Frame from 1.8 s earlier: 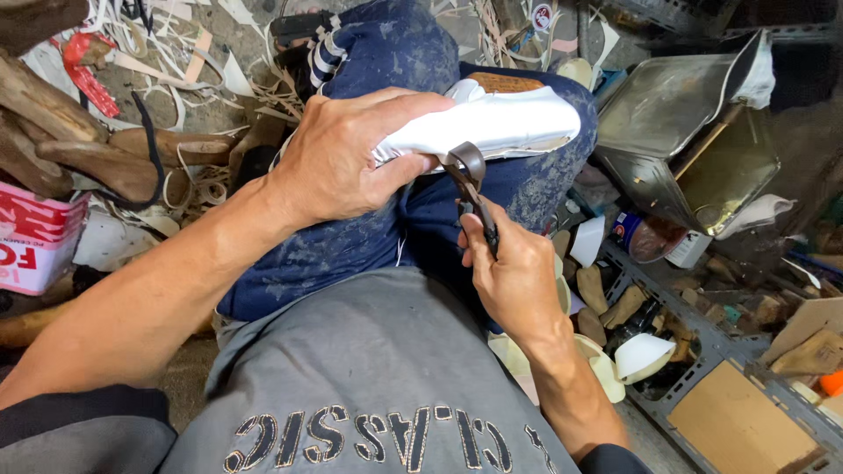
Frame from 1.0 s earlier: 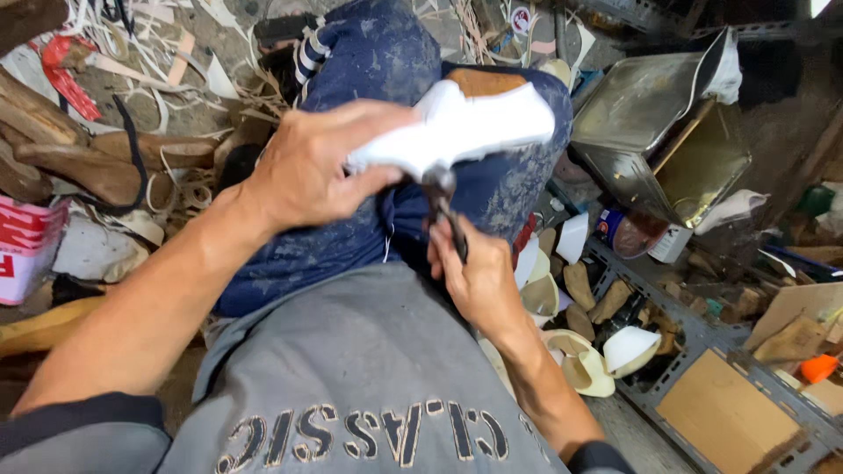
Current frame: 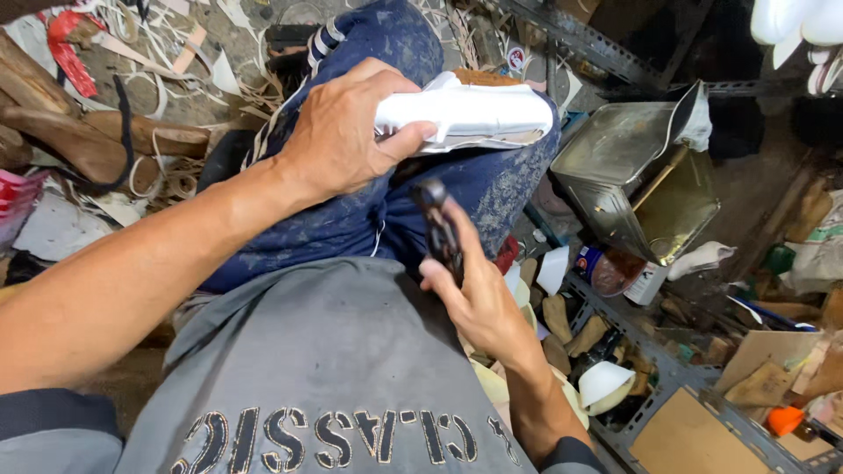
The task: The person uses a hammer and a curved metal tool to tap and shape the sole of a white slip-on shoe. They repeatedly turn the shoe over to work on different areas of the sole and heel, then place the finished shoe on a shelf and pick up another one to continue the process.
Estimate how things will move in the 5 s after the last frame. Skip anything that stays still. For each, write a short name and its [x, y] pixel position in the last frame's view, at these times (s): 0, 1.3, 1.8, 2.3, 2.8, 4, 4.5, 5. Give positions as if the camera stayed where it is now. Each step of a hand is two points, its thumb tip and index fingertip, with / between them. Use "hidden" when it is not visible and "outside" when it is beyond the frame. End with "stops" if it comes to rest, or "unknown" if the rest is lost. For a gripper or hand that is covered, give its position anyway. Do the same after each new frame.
white slip-on shoe on wooden last: [461, 115] [465, 106] [473, 111] [476, 117] [470, 111] [409, 125] [410, 133] [420, 133]
dark metal pincers: [440, 229] [470, 177] [449, 184] [456, 197] [457, 161] [407, 192] [393, 206] [474, 260]
left hand: [428, 134]/[416, 99] [421, 135]/[440, 93] [424, 132]/[434, 94] [440, 132]/[434, 97] [422, 143]/[432, 94] [360, 127]/[383, 98] [362, 150]/[380, 118] [386, 128]/[388, 101]
right hand: [429, 269]/[447, 205] [472, 215]/[465, 183] [444, 213]/[438, 209] [447, 237]/[445, 198] [454, 200]/[464, 155] [412, 228]/[415, 209] [393, 234]/[396, 262] [481, 271]/[491, 226]

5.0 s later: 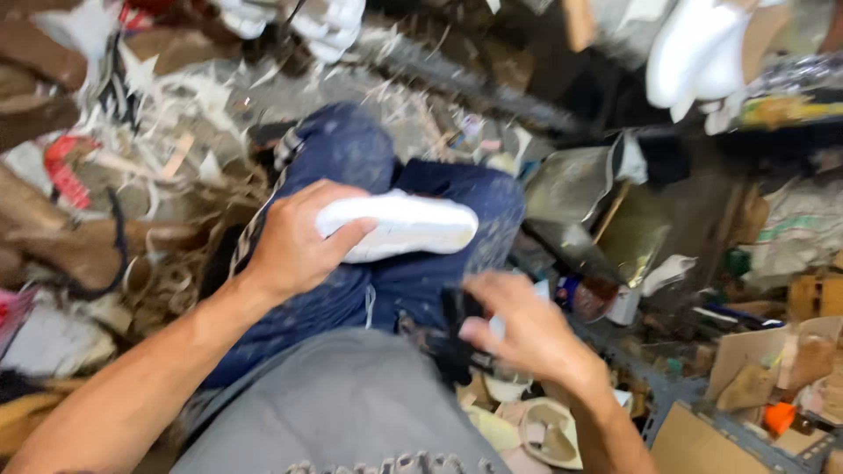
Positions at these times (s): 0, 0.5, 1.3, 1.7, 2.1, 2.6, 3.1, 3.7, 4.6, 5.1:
white slip-on shoe on wooden last: [398, 225] [405, 224] [401, 227] [394, 224] [395, 223] [387, 231] [380, 232] [386, 231] [427, 238] [435, 230]
dark metal pincers: [458, 323] [440, 351] stops
cobbler's hammer with wooden handle: [580, 22] outside [448, 251] [499, 278] [410, 250] [450, 255] [482, 275] [442, 277] [557, 299] [540, 299]
left hand: [370, 225]/[368, 203] [379, 212]/[372, 203] [378, 246]/[366, 207] [375, 245]/[364, 202] [373, 243]/[366, 204] [367, 252]/[359, 209] [358, 280]/[356, 239] [358, 281]/[356, 242] [473, 319]/[485, 268] [418, 271]/[409, 239]
right hand: [465, 331]/[468, 289] outside [424, 255]/[429, 258] [467, 283]/[456, 272] [381, 259]/[380, 248] [426, 268]/[426, 278] [465, 296]/[457, 267] [411, 288]/[411, 270] [541, 305]/[532, 326] [529, 308]/[516, 305]

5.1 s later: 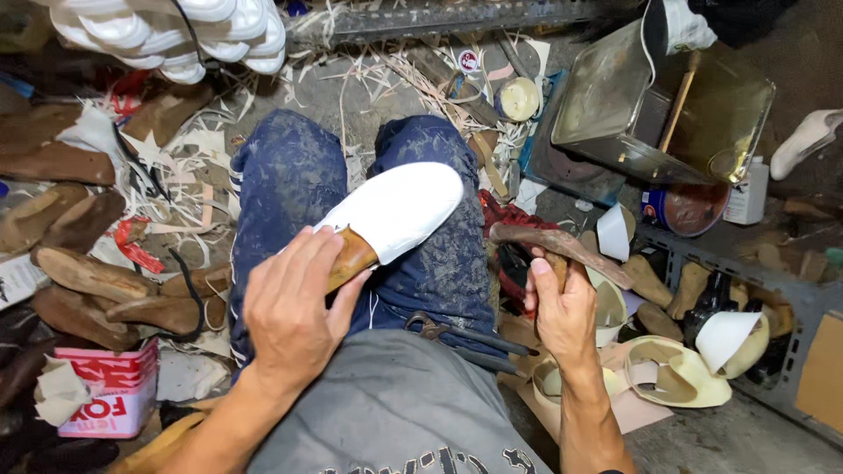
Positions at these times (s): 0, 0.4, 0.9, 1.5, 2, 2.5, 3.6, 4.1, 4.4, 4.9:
white slip-on shoe on wooden last: [371, 225] [370, 225] [356, 229] [360, 237] [369, 235] [374, 235] [360, 240] [355, 243] stops
cobbler's hammer with wooden handle: [556, 253] [542, 243] [489, 205] [476, 235] [514, 269] [477, 240] [457, 243] [455, 224] [460, 222] [474, 280]
left hand: [365, 276]/[340, 246] [368, 275]/[366, 240] [362, 269]/[359, 246] [371, 283]/[346, 242] [363, 276]/[337, 237] [373, 278]/[349, 242] [372, 286]/[353, 249] [368, 288]/[353, 251] [370, 285]/[351, 249] [367, 284]/[346, 252]
right hand: [543, 267]/[532, 265] [510, 261]/[504, 258] [460, 223]/[446, 193] [452, 256]/[448, 226] [487, 286]/[478, 272] [450, 256]/[448, 224] [458, 244]/[429, 225] [450, 233]/[422, 209] [448, 229]/[432, 204] [455, 285]/[471, 286]

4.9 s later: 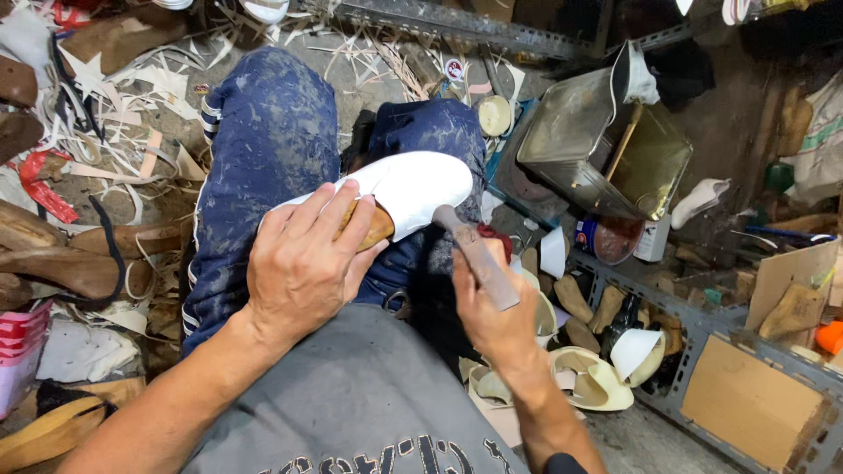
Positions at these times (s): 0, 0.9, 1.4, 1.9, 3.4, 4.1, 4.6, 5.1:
cobbler's hammer with wooden handle: [478, 258] [476, 213] [517, 225] [494, 182] [517, 178] [560, 188] [544, 177] [491, 194]
right hand: [461, 260]/[472, 264] [474, 229]/[489, 218] [490, 234]/[467, 217] [484, 189]/[485, 178] [488, 185]/[479, 165] [524, 189]/[515, 154] [511, 180]/[505, 163] [465, 217]/[460, 214]

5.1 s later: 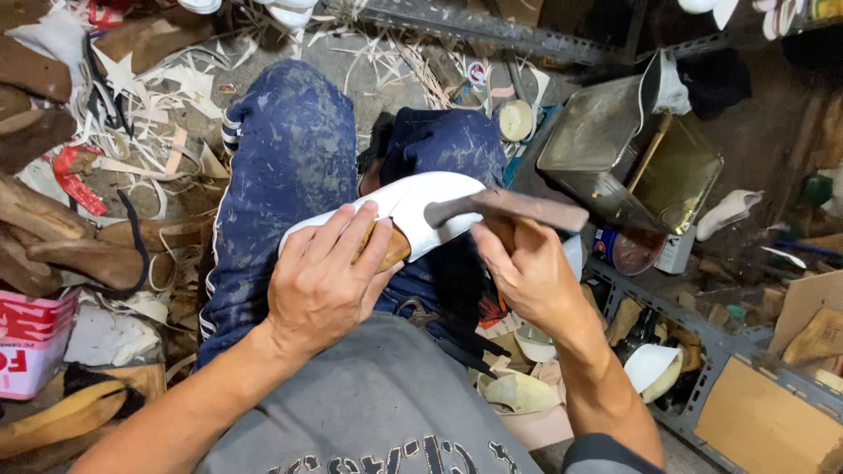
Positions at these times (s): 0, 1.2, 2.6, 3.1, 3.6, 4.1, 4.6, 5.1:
white slip-on shoe on wooden last: [389, 222] [395, 217] [399, 220] [383, 216] [380, 202] [379, 191] stops
cobbler's hammer with wooden handle: [506, 212] [547, 264] [564, 283] [581, 172] outside outside stops
left hand: [392, 265]/[386, 228] [397, 259]/[385, 224] [398, 257]/[385, 220] [405, 352]/[403, 330] [342, 198]/[389, 144] [343, 153]/[400, 159] stops
right hand: [478, 236]/[474, 230] [517, 252]/[504, 188] [523, 270]/[531, 223] [547, 166]/[549, 131] outside [479, 188]/[499, 157] [484, 183]/[502, 159] [421, 248]/[427, 218]

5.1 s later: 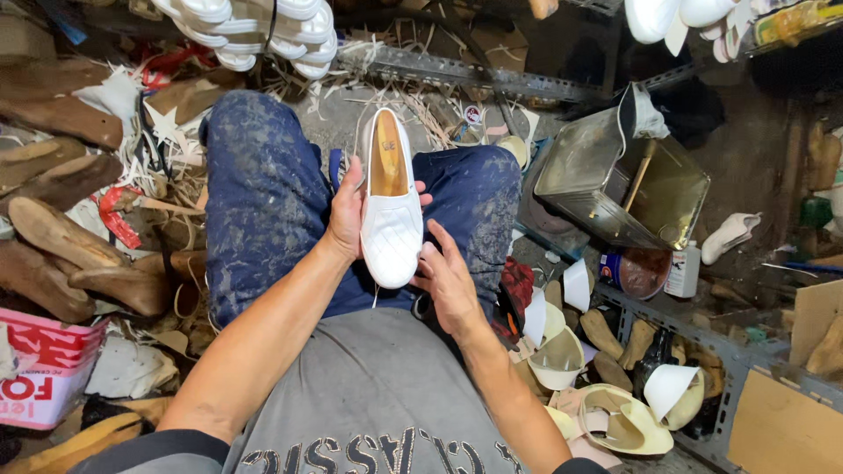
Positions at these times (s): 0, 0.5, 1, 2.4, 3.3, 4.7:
white slip-on shoe on wooden last: [391, 200] [386, 198] [385, 203] [391, 204] [403, 256] [401, 248]
left hand: [355, 172]/[408, 180] [356, 168]/[404, 182] [352, 174]/[404, 183] [396, 203]/[403, 180] [437, 302]/[373, 214] [394, 237]/[399, 215]
right hand: [429, 253]/[434, 230] [418, 253]/[419, 228] [427, 247]/[413, 226] [420, 249]/[433, 221] [415, 260]/[414, 249] [446, 281]/[448, 246]

